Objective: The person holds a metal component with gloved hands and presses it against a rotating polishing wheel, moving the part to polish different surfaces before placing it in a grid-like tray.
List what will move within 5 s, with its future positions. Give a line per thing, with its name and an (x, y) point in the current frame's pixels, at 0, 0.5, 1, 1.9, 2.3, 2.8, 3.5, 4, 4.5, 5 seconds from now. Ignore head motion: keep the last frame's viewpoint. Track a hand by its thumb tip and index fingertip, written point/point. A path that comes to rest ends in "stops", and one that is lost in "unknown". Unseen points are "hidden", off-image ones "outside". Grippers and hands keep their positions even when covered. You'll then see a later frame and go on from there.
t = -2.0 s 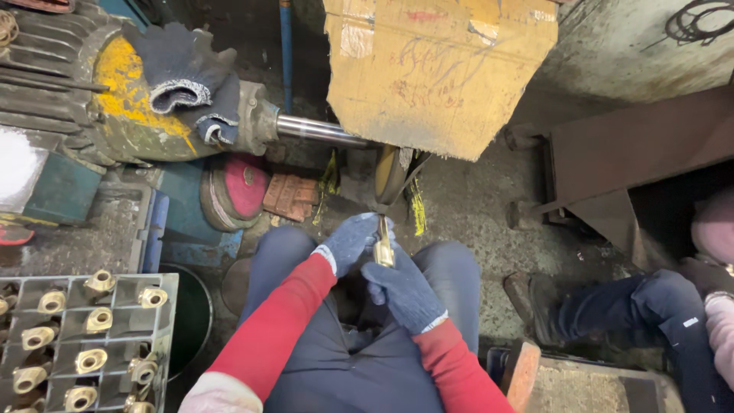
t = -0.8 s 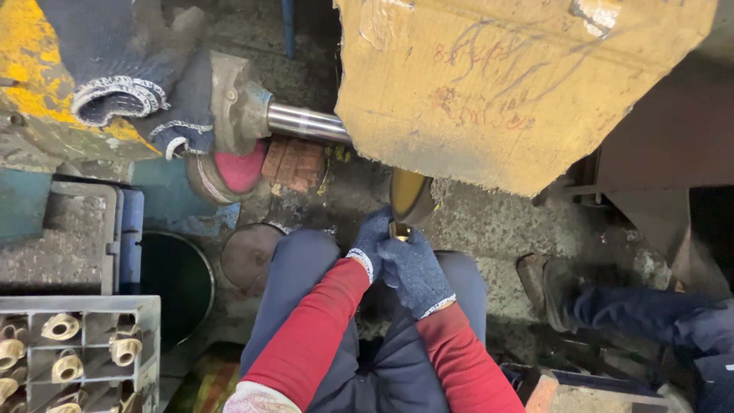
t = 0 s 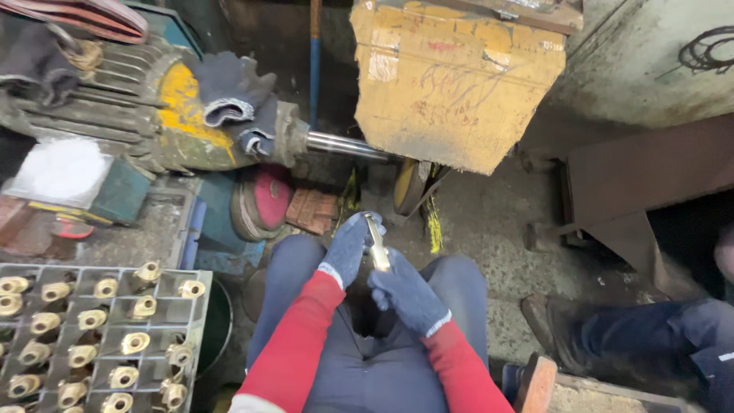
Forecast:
brass faucet part: (377, 244) (368, 271) (365, 266) (387, 263) (245, 304) hidden hidden hidden hidden (167, 325)
brass faucet part: (180, 353) (180, 353) (180, 353) (180, 353) hidden hidden (229, 342) (330, 280) (323, 295) (325, 308)
left hand: (364, 222)/(376, 224) (358, 247)/(369, 233) (349, 241)/(362, 227) (356, 246)/(353, 232) (110, 337)/(58, 315) (189, 351)/(166, 349) (176, 364)/(169, 350) (204, 306)/(172, 314) (182, 321)/(174, 314) (269, 304)/(274, 289)
right hand: (376, 271)/(371, 259) (371, 310)/(387, 280) (376, 302)/(383, 278) (398, 280)/(395, 267) (273, 308)/(266, 287) (189, 334)/(179, 311) (277, 352)/(261, 316) (350, 295)/(335, 303) (349, 308)/(337, 301) (345, 324)/(349, 301)

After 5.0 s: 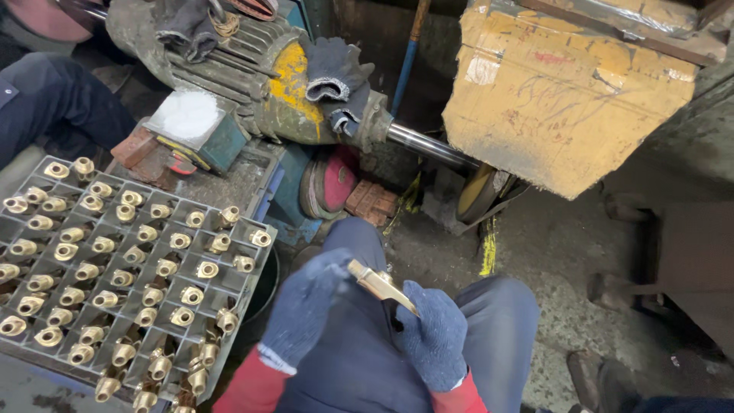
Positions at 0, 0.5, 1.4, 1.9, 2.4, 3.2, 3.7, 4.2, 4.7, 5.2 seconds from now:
brass faucet part: (382, 287) (420, 275) (449, 246) (449, 259) (448, 262) (444, 244) (467, 263) (446, 289) (452, 260) (454, 253)
left hand: (338, 266)/(342, 255) (396, 234)/(412, 241) (438, 226)/(446, 242) (436, 238)/(445, 253) (437, 241)/(446, 256) (423, 211)/(437, 221) (427, 255)/(436, 255) (438, 261)/(453, 264) (452, 261)/(455, 258) (446, 252)/(449, 257)
right hand: (400, 305)/(408, 284) (419, 300)/(434, 284) (442, 241)/(450, 245) (440, 246)/(446, 261) (440, 244)/(444, 256) (444, 265)/(451, 255) (487, 265)/(474, 251) (459, 266)/(432, 267) (439, 269)/(440, 262) (447, 255)/(450, 250)

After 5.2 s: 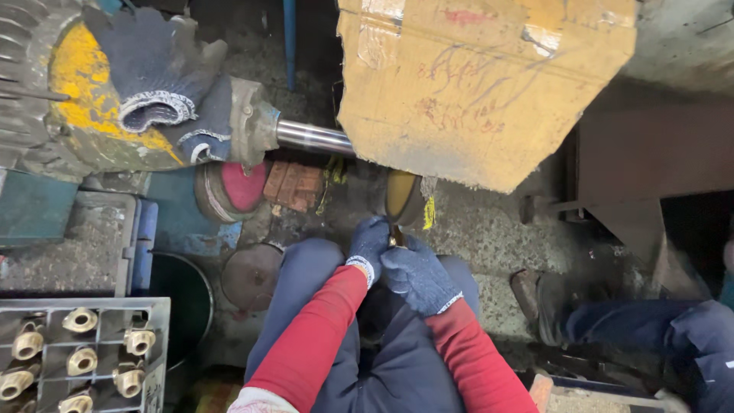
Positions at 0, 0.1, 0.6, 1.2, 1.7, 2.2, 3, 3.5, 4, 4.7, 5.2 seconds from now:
brass faucet part: (396, 236) (395, 238) (385, 226) (374, 270) (376, 272) (376, 273) (399, 262) (396, 254) stops
left hand: (387, 226)/(392, 230) (386, 227)/(391, 229) (378, 217)/(383, 222) (361, 247)/(373, 226) (366, 253)/(380, 236) (367, 252)/(381, 236) (388, 231)/(393, 238) (385, 231)/(392, 234) stops
right hand: (386, 257)/(388, 247) (385, 255)/(387, 247) (387, 235)/(391, 236) (364, 317)/(362, 262) (374, 317)/(366, 271) (372, 321)/(362, 279) (391, 250)/(387, 255) (384, 255)/(383, 255) stops

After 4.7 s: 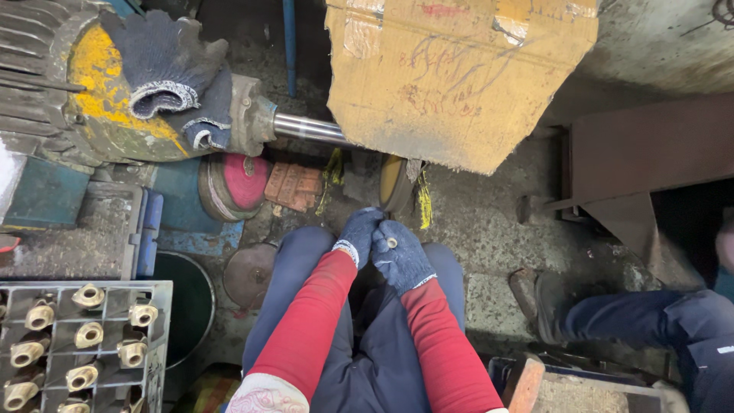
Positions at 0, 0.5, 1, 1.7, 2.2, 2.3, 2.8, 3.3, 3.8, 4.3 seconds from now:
brass faucet part: (390, 241) (391, 241) (391, 236) (376, 247) (385, 249) (389, 250) (402, 249) stops
left hand: (381, 221)/(385, 224) (382, 221)/(385, 225) (377, 214)/(383, 221) (364, 233)/(376, 221) (376, 234)/(389, 228) (380, 235)/(391, 233) (385, 225)/(389, 230) stops
right hand: (377, 236)/(379, 234) (380, 236)/(380, 236) (384, 228)/(384, 231) (365, 285)/(356, 258) (371, 279)/(367, 259) (376, 271)/(373, 259) (397, 241)/(393, 246) (393, 247)/(390, 245) (405, 235)/(397, 238) (408, 233)/(400, 234)

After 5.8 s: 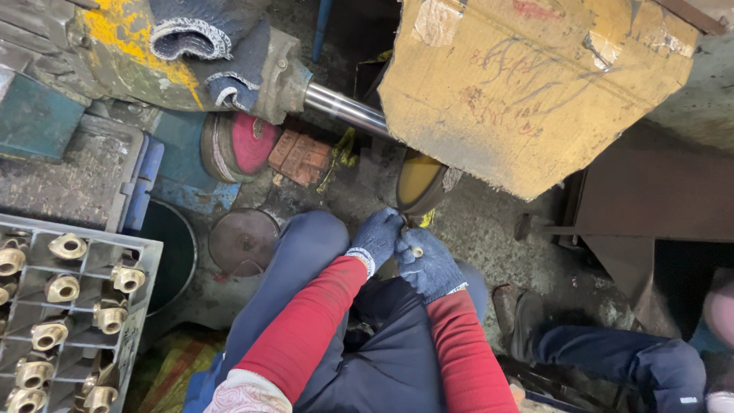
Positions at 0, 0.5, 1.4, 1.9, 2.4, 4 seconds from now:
brass faucet part: (414, 247) (414, 247) (394, 241) (393, 254) (396, 250) (404, 239)
left hand: (397, 217)/(398, 221) (397, 217)/(399, 221) (386, 224)/(388, 228) (387, 233)/(399, 221) (388, 228)/(395, 222) (395, 209)/(399, 214)
right hand: (414, 233)/(411, 235) (416, 231)/(409, 232) (387, 265)/(383, 256) (375, 294)/(370, 267) (384, 285)/(378, 255) (405, 227)/(404, 228)

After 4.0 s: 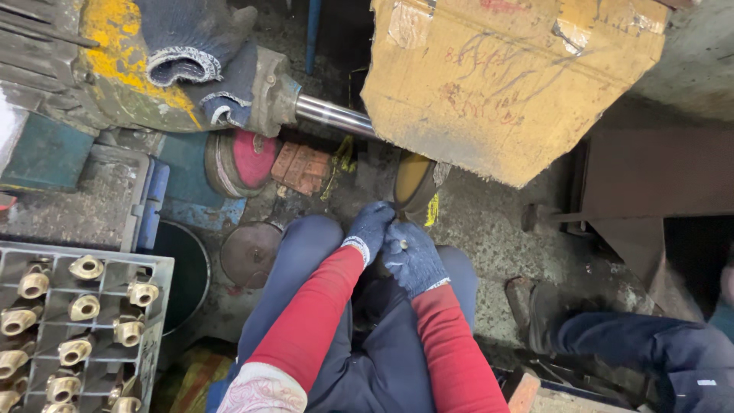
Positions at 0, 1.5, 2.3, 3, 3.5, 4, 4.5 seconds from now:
brass faucet part: (403, 241) (396, 240) (389, 226) (388, 273) (433, 280) (399, 252) (415, 223)
left hand: (392, 213)/(396, 218) (385, 218)/(388, 217) (383, 217)/(388, 215) (363, 248)/(376, 239) (398, 303)/(398, 279) (391, 214)/(400, 227) (404, 198)/(413, 209)
right hand: (401, 228)/(400, 229) (384, 266)/(382, 240) (388, 229)/(394, 232) (385, 318)/(381, 262) (423, 289)/(421, 260) (391, 275)/(387, 277) (405, 233)/(400, 229)

